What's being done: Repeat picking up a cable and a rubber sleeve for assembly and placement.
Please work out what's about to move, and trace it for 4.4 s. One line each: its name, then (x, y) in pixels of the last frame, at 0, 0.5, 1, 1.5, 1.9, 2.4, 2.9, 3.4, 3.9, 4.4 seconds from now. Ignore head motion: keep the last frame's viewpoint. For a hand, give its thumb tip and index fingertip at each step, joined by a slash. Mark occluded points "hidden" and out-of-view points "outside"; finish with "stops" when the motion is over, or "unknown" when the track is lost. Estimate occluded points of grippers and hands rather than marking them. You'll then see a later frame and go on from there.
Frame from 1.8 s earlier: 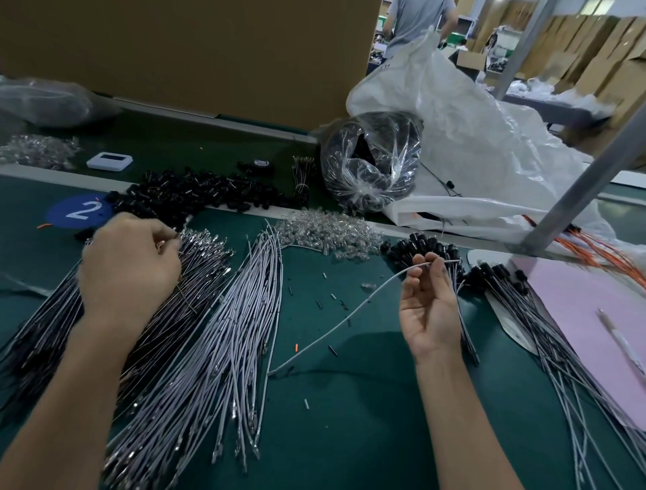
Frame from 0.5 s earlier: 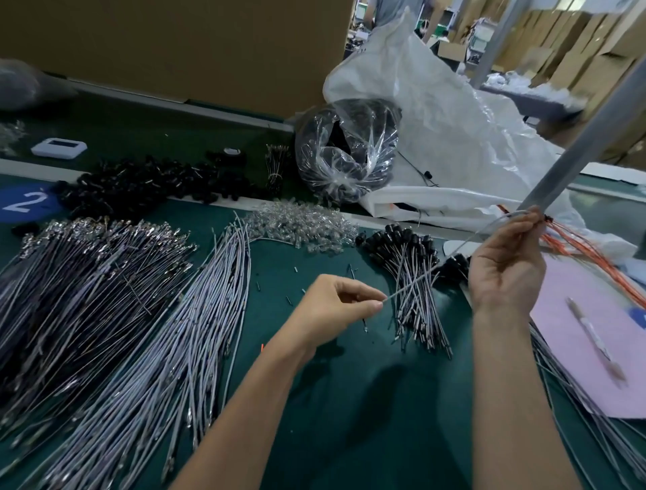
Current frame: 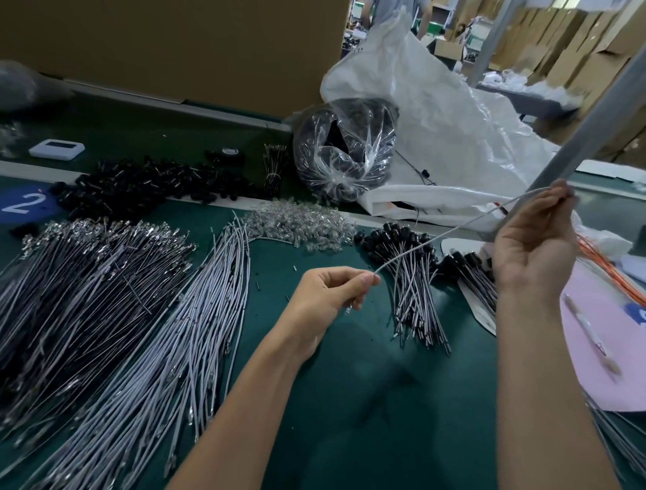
long grey wire: (454, 228) (526, 245) (426, 292) (384, 314) (367, 242) (401, 357) (345, 242) (352, 239) (348, 238) (342, 242)
short black wire: (348, 288) (333, 262) (358, 265) (353, 266) (361, 250) (345, 258) (352, 255) (360, 254) (356, 254) (347, 259)
black rubber sleeve: hidden hidden hidden hidden hidden (202, 175) (309, 234) (317, 240) (318, 244) (312, 239)
left hand: (376, 278)/(383, 283) (348, 266)/(321, 230) (367, 291)/(370, 267) (358, 273)/(370, 269) (293, 245)/(295, 244) (203, 196)/(208, 192) (322, 238)/(327, 225) (313, 245)/(319, 230) (315, 243)/(320, 232) (305, 238)/(308, 228)

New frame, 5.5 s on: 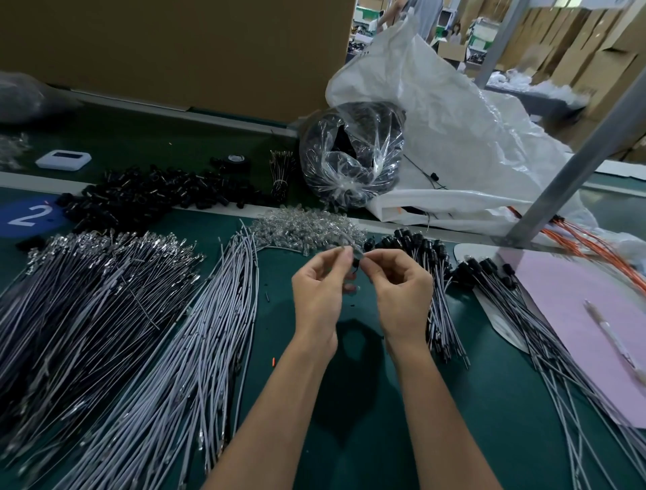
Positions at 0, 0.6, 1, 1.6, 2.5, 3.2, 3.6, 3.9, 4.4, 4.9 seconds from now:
long grey wire: (360, 256) (360, 255) (348, 265) (348, 267) (418, 355) (415, 356) (421, 345) (421, 351) stops
short black wire: (367, 275) (364, 277) (360, 281) (364, 287) (361, 285) (358, 289) (359, 282) (361, 287) (355, 274) (353, 267)
black rubber sleeve: (354, 263) (326, 258) (321, 252) (328, 254) (345, 262) (348, 261) (348, 260) (352, 263) (346, 259) (353, 263)
left hand: (348, 252)/(353, 252) (322, 252)/(321, 244) (316, 250)/(311, 246) (322, 251)/(317, 249) (338, 256)/(331, 253) (341, 255)/(334, 253) (341, 253)/(335, 252) (346, 255)/(341, 253) (338, 254)/(333, 251) (345, 257)/(328, 247)
right hand: (360, 260)/(362, 257) (364, 261)/(365, 261) (354, 271)/(354, 273) (354, 272)/(354, 274) (357, 265)/(355, 270) (361, 257)/(355, 269) (358, 262)/(356, 264) (358, 265)/(356, 265) (359, 264)/(355, 267) (350, 267)/(360, 251)

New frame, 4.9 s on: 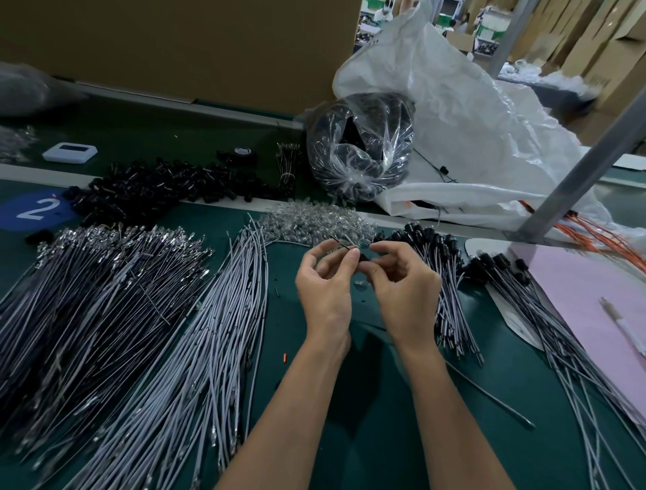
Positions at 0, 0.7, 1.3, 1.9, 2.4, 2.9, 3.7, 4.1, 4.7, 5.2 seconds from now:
long grey wire: (429, 349) (348, 245) (326, 247) (324, 246) (330, 238) (323, 244) (333, 250) (336, 254) (348, 257) (349, 259)
short black wire: (363, 263) (324, 238) (295, 230) (290, 218) (301, 236) (274, 240) (294, 257) (270, 250) (287, 260) (279, 264)
black rubber sleeve: (363, 259) (366, 259) (346, 262) (340, 264) (351, 253) (338, 260) (358, 262) (314, 247) (337, 255) (341, 259)
left hand: (355, 252)/(338, 242) (299, 216)/(303, 210) (258, 192)/(262, 187) (262, 167)/(269, 161) (329, 241)/(338, 232) (315, 232)/(318, 233) (322, 245)/(325, 246) (279, 234)/(285, 234) (334, 246)/(336, 247) (340, 249)/(341, 251)
right hand: (360, 263)/(370, 246) (365, 265)/(366, 254) (346, 268)/(347, 260) (337, 270)/(343, 268) (347, 257)/(343, 240) (337, 264)/(332, 248) (343, 258)/(343, 249) (353, 258)/(349, 255) (356, 257)/(352, 261) (355, 260)/(354, 265)

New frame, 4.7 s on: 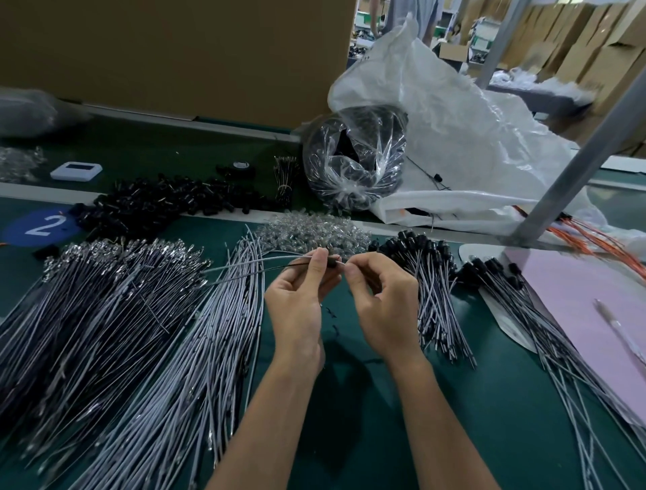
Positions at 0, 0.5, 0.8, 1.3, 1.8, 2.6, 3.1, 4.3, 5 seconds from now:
long grey wire: (340, 264) (341, 266) (347, 265) (357, 263) (343, 264) (290, 269) (286, 264) hidden (351, 378)
short black wire: (281, 268) (274, 272) (277, 270) (284, 276) (283, 275) (280, 276) (283, 274) hidden (354, 313)
black rubber sleeve: (329, 262) (333, 266) (338, 264) (343, 263) (340, 264) (340, 267) (343, 272) hidden (344, 259)
left hand: (325, 253)/(329, 255) (331, 256)/(333, 258) (318, 255)/(341, 256) (332, 262)/(337, 264) (333, 260)/(338, 265) (328, 258)/(335, 259) (316, 256)/(322, 257) (225, 242)/(304, 225) (348, 270)/(346, 254)
right hand: (347, 264)/(344, 268) (346, 266)/(346, 271) (353, 261)/(349, 259) (351, 263)/(350, 259) (336, 271)/(340, 262) (351, 268)/(351, 257) (335, 275)/(341, 269) unknown

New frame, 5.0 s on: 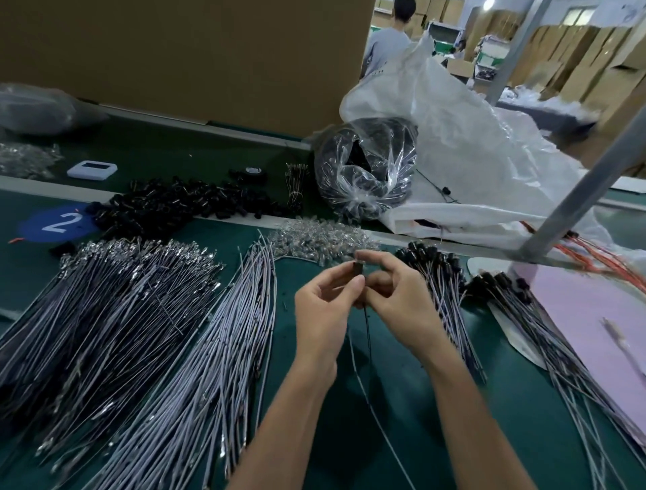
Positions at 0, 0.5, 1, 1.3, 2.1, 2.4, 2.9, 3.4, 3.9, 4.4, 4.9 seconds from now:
long grey wire: (363, 389) (371, 395) (373, 390) (378, 396) (392, 392) (388, 388) (383, 387) (383, 387) (383, 387) (385, 387) (378, 383)
short black wire: (367, 323) (376, 326) (366, 335) (366, 335) (380, 335) (374, 334) (386, 329) (383, 330) (383, 331) (387, 330) (373, 318)
black rubber sleeve: (359, 269) (359, 272) (343, 267) (348, 270) (351, 279) (348, 282) (350, 283) (352, 283) (352, 284) (357, 269) (345, 261)
left hand: (363, 280)/(362, 264) (368, 280)/(362, 264) (352, 272)/(343, 257) (358, 279)/(353, 268) (346, 271)/(351, 266) (344, 273)/(344, 268) (351, 272)/(347, 266) (355, 271)/(351, 264) (355, 271)/(352, 265) (373, 278)/(374, 269) (358, 267)/(362, 261)
right hand: (357, 289)/(353, 256) (368, 273)/(360, 269) (349, 297)/(347, 295) (354, 291)/(352, 294) (354, 297)/(350, 298) (350, 302)/(347, 300) (355, 296)/(352, 291) (355, 295)/(349, 291) (355, 296)/(348, 292) (359, 291)/(354, 294) (343, 296)/(342, 305)

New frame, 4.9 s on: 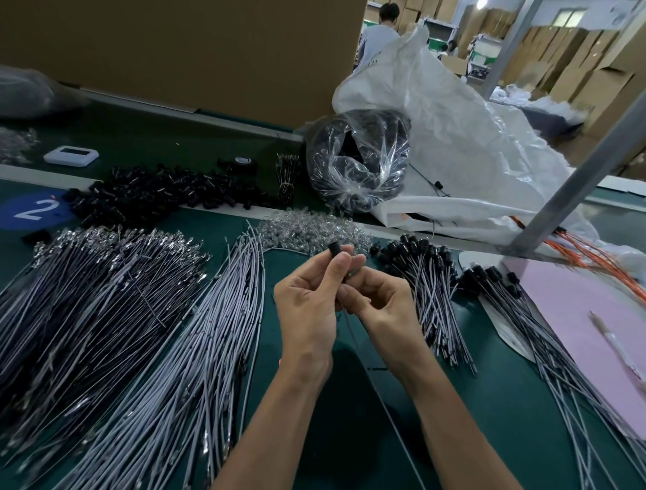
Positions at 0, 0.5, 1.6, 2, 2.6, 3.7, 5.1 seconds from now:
long grey wire: (367, 374) (332, 383) (326, 388) (329, 391) (328, 394) (330, 400) (334, 405)
short black wire: (363, 308) (322, 335) (325, 332) (332, 336) (328, 340) (329, 348) (334, 357)
black rubber sleeve: (335, 250) (319, 289) (346, 266) (361, 273) (361, 273) (368, 278) (369, 282)
small clear bulb: hidden hidden (359, 253) (371, 263) (374, 267) (377, 276) (377, 280)
left hand: (349, 256)/(353, 250) (320, 263)/(324, 270) (352, 277)/(346, 269) (364, 283)/(359, 274) (362, 281)/(360, 269) (365, 280)/(365, 274) (368, 286)/(367, 279)
right hand: (333, 286)/(332, 295) (373, 261)/(359, 262) (371, 251)/(361, 249) (378, 261)/(370, 259) (379, 263)/(370, 263) (379, 275)/(372, 274) (376, 276)/(369, 271)

